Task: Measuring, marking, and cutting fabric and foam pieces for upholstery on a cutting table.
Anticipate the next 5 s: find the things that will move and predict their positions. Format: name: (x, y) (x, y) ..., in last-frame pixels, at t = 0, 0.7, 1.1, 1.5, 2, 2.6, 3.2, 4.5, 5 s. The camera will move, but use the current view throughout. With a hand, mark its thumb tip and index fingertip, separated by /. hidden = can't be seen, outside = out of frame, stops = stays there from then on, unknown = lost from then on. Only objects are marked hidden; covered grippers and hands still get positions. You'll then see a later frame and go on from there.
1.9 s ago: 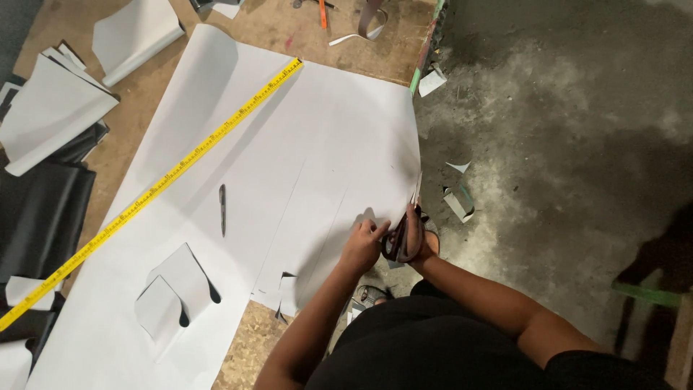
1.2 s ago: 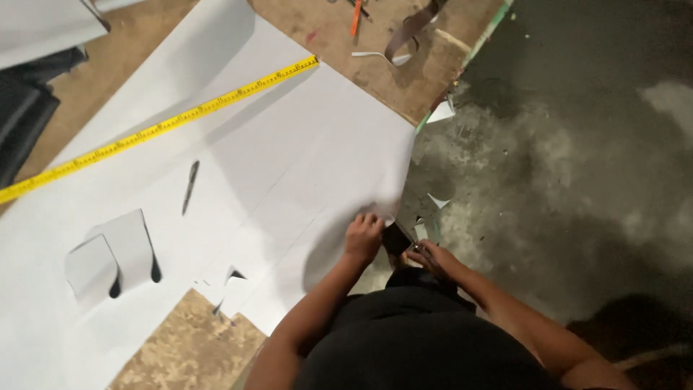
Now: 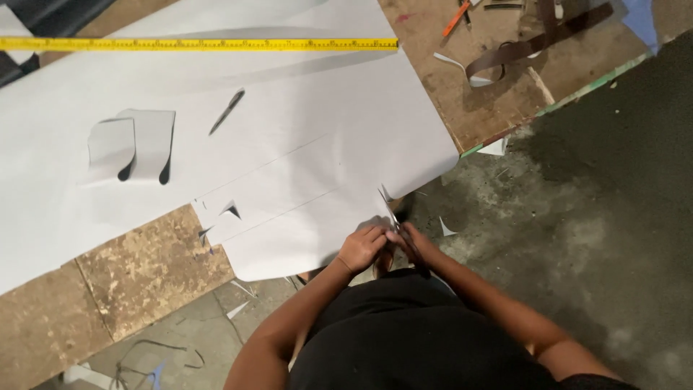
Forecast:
large maroon-handled scissors: (398, 227) (389, 203) (392, 195) (404, 172) (387, 168) (355, 186) (316, 211) (256, 241) (349, 116)
large white-backed fabric sheet: (233, 135) (222, 137) (211, 134) (220, 141) (218, 145) (208, 154) (205, 153) (211, 149) (215, 127)
wide black-and-white fabric strip: hidden hidden hidden hidden hidden hidden hidden (307, 240) (342, 237)
left hand: (390, 239)/(383, 241) (389, 238)/(380, 239) (381, 231)/(373, 224) (385, 196)/(375, 204) (378, 207)/(376, 212) (372, 212)/(371, 216) (381, 220)/(377, 219) (393, 234)/(393, 230) (297, 261)/(317, 253)
right hand: (387, 232)/(394, 233) (374, 205)/(381, 204) (378, 199)/(390, 205) (393, 185)/(402, 185) (376, 186)/(392, 178) (344, 207)/(357, 196) (303, 235)/(318, 218) (242, 265)/(257, 245) (323, 118)/(338, 126)

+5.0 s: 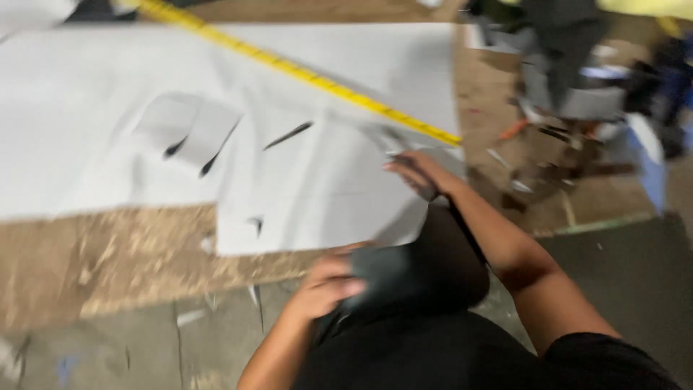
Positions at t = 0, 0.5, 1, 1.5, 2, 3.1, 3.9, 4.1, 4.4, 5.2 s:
large maroon-handled scissors: (412, 169) (500, 213) (460, 200) (464, 208) stops
wide black-and-white fabric strip: (409, 276) (320, 224) (374, 214) (370, 218) (370, 224) (364, 225) (384, 233) (403, 242) (382, 219) (404, 229)
left hand: (362, 284)/(378, 283) (252, 211)/(256, 212) (393, 208)/(374, 208) (350, 219)/(347, 199) (346, 217)/(335, 193) (384, 261)/(385, 255) (389, 228)/(386, 225) (397, 210)/(391, 206) (356, 196)/(338, 181) (412, 219)/(396, 210)
right hand: (388, 162)/(397, 173) (486, 203)/(489, 210) (453, 205)/(469, 197) (407, 229)/(408, 225) (403, 235)/(406, 231) (403, 253)/(403, 243) (403, 222)/(403, 211) (402, 214)/(403, 203) (412, 199)/(416, 199) (423, 206)/(417, 210)

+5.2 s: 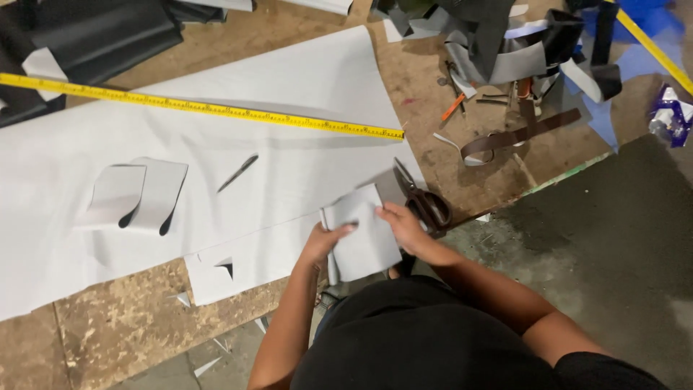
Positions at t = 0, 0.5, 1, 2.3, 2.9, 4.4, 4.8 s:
large maroon-handled scissors: (419, 198) (419, 198) (411, 201) (398, 237) (393, 237) (359, 241) (378, 291)
wide black-and-white fabric strip: (362, 234) (364, 230) (352, 232) (342, 230) (325, 247) (185, 177) (170, 170)
left hand: (361, 224)/(350, 218) (354, 219)/(342, 216) (349, 219)/(332, 209) (334, 217)/(317, 208) (320, 236)/(307, 216) (143, 188)/(100, 202) (319, 231)/(324, 211)
right hand: (376, 207)/(373, 211) (378, 204)/(375, 212) (412, 216)/(429, 188) (386, 248)/(380, 230) (381, 255)/(380, 230) (341, 250)/(350, 233) (369, 292)/(373, 297)

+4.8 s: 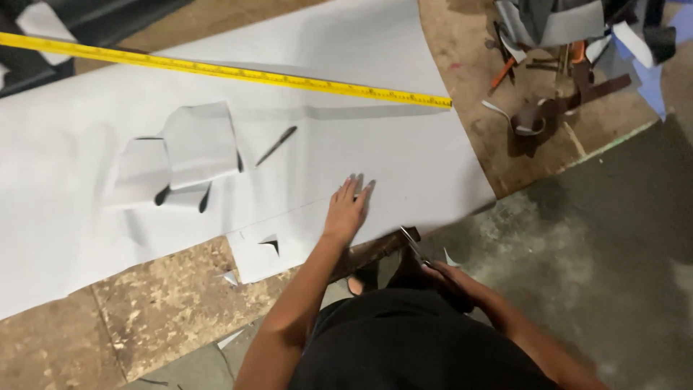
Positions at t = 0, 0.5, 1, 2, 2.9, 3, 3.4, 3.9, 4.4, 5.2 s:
large maroon-handled scissors: (431, 266) (405, 255) (397, 234) (409, 199) (401, 178) (397, 178) (376, 184) (342, 194) (298, 202) (275, 198)
large white-backed fabric sheet: (254, 135) (254, 135) (254, 135) (248, 139) (260, 150) (259, 149) (261, 143) (259, 140) (255, 133) (216, 148)
narrow black-and-white fabric strip: hidden hidden hidden hidden hidden hidden hidden (307, 241) (307, 237) (348, 228)
left hand: (365, 207)/(370, 187) (383, 237)/(384, 224) (386, 233)/(385, 231) (387, 206)/(370, 200) (376, 209)/(373, 208) (377, 212)/(373, 208) (380, 215)/(375, 205) (381, 220)/(380, 212) (385, 221)/(384, 213) (384, 197)/(380, 190)
right hand: (423, 267)/(423, 273) (395, 259)/(397, 259) (388, 236)/(392, 240) (397, 197)/(409, 218) (394, 190)/(406, 187) (389, 191)/(399, 185) (364, 201)/(369, 191) (330, 213)/(338, 201) (286, 224)/(295, 212) (253, 202)/(254, 211)

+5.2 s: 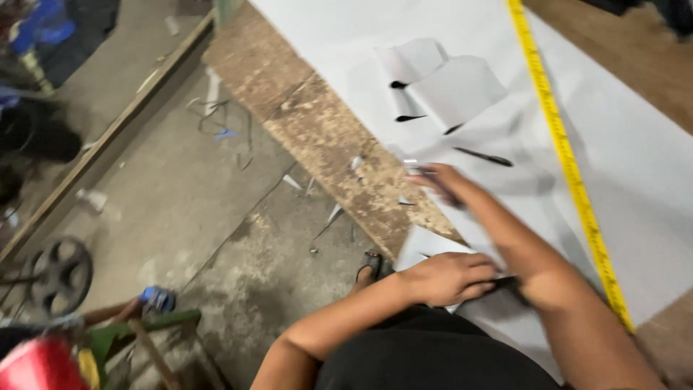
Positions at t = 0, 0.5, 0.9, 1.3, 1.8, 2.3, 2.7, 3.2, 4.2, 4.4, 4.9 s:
large maroon-handled scissors: (433, 181) (593, 274) (525, 268) (512, 274) stops
narrow black-and-white fabric strip: (444, 260) (458, 215) (427, 215) (426, 219) (426, 225) (423, 221) (422, 222) (428, 233) (458, 221) (450, 224) (438, 211)
left hand: (492, 288)/(497, 281) (391, 156)/(408, 156) (411, 184)/(414, 179) (417, 202)/(426, 187) (415, 202)/(427, 191) (404, 193)/(422, 184) (404, 191)/(420, 183) (414, 214)/(408, 195) (431, 211)/(434, 208) (429, 209)/(433, 203) (417, 195)/(420, 196)
right hand: (424, 165)/(415, 168) (593, 257)/(590, 272) (513, 277)/(544, 283) (442, 238)/(451, 242) (436, 249)/(446, 246) (438, 241)/(445, 234) (435, 239)/(441, 233) (434, 248)/(446, 238) (460, 231)/(465, 233) (464, 222)/(468, 224) (461, 215)/(466, 216)

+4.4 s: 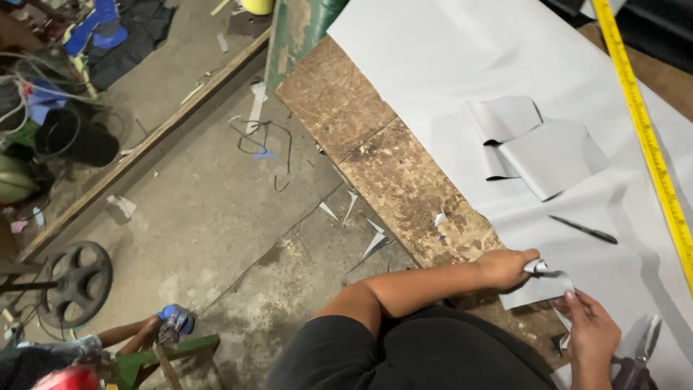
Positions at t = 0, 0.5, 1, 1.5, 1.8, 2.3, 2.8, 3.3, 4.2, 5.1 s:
large maroon-handled scissors: (639, 363) (639, 363) (629, 357) (604, 336) (576, 332) (589, 327) (587, 336) (611, 358) (564, 284) (595, 277)
narrow black-and-white fabric strip: (538, 285) (532, 271) (515, 236) (557, 260) (568, 276) (564, 275) (540, 269) (584, 250) (588, 155) hidden
black leatherette panel: hidden hidden hidden outside outside outside outside outside outside (656, 118)
left hand: (533, 272)/(533, 264) (522, 257)/(524, 257) (524, 226)/(513, 208) (581, 255)/(563, 243) (595, 274)/(577, 261) (598, 278)/(585, 257) (567, 275)/(574, 254) (584, 235)/(576, 216) (638, 77)/(653, 63) (605, 101)/(615, 109)
right hand: (570, 291)/(571, 292) (570, 284)/(574, 284) (602, 365)/(639, 364) (584, 321)/(579, 313) (558, 304)/(581, 309) (562, 310)/(570, 303) (552, 315)/(579, 311) (595, 352)/(602, 356) (567, 278)/(582, 273) (594, 271)/(586, 273)

